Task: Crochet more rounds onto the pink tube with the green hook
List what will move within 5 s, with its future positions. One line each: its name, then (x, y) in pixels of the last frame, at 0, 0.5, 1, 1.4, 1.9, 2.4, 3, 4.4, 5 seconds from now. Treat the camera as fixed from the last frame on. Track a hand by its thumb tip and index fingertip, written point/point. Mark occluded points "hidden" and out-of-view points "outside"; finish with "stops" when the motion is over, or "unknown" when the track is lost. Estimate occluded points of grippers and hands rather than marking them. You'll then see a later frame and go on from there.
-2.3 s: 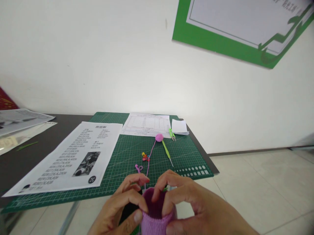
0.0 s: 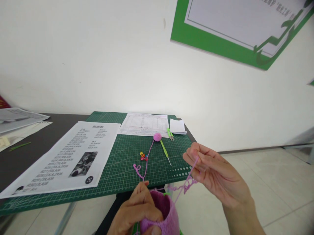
pink crocheted tube: (163, 214) (163, 216) (162, 218) (161, 220) (167, 214) (167, 208) (169, 212) (170, 219) (168, 217)
right hand: (197, 154)/(199, 161) (215, 133)/(217, 138) (184, 193)/(172, 189) (167, 232)/(170, 229) (170, 216)/(175, 222) (171, 215)/(176, 219) (169, 217)/(173, 219) (176, 232)/(179, 231) (174, 226)/(180, 230)

